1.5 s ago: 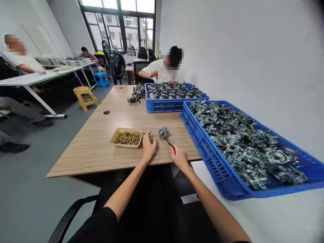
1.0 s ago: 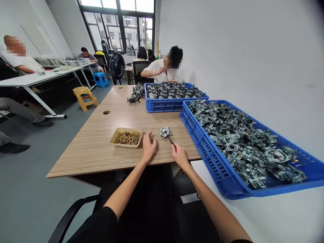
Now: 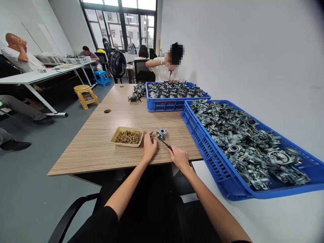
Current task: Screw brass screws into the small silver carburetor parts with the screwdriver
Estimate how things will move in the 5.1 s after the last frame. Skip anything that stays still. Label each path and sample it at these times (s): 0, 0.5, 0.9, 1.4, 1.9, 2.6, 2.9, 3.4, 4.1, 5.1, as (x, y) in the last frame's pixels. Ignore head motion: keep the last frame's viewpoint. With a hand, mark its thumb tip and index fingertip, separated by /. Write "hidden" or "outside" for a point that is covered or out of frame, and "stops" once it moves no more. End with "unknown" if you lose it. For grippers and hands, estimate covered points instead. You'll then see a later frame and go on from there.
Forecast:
left hand: (153, 140)/(154, 132) (153, 141)/(154, 131) (153, 143)/(155, 130) (154, 144)/(158, 132) (154, 143)/(158, 131) (162, 142)/(157, 131) stops

